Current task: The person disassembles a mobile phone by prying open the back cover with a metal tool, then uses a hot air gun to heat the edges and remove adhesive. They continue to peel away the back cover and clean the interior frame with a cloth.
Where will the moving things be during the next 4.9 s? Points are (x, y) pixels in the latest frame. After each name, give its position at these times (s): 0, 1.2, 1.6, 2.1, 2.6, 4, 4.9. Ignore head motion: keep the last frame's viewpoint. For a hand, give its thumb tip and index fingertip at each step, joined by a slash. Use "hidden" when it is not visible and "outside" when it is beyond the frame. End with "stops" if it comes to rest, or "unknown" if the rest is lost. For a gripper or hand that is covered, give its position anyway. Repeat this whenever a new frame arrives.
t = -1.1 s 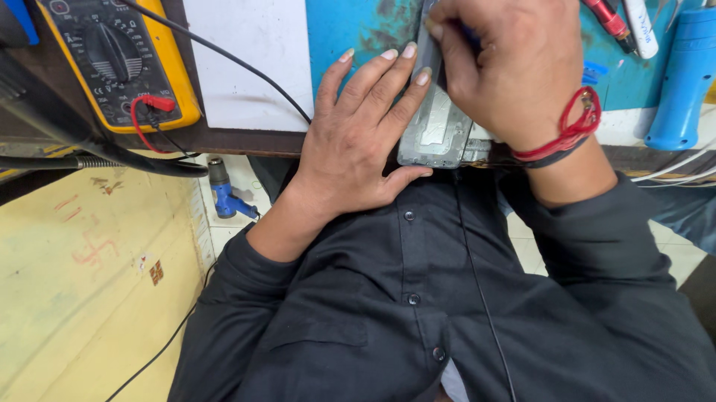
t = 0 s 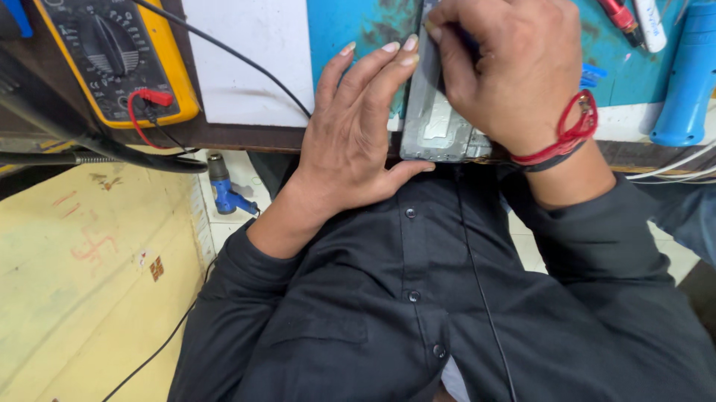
gray phone frame: (440, 87) (451, 62) (453, 62) (452, 60) (452, 60) (451, 79) (451, 76)
blue-handled pry tool: (588, 75) (562, 126) (547, 140) (555, 143) (554, 145) (523, 161) (522, 150)
left hand: (426, 170)/(410, 63) (428, 164)/(411, 48) (420, 153)/(426, 58) (429, 163)/(423, 58) (428, 161)/(424, 58) (416, 152)/(424, 62) (428, 167)/(423, 64)
right hand: (458, 41)/(448, 38) (430, 108)/(428, 103) (419, 133)/(415, 128) (431, 117)/(429, 112) (430, 117)/(429, 110) (417, 168)/(401, 153) unknown

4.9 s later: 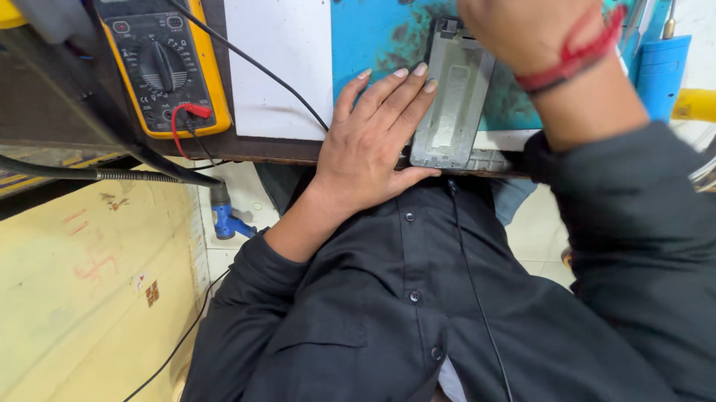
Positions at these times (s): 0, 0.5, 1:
gray phone frame: (453, 95) (455, 98) (468, 149)
blue-handled pry tool: (516, 157) (515, 153) (695, 108)
left hand: (434, 175)/(431, 85) (447, 182)/(426, 97) (448, 163)/(466, 100)

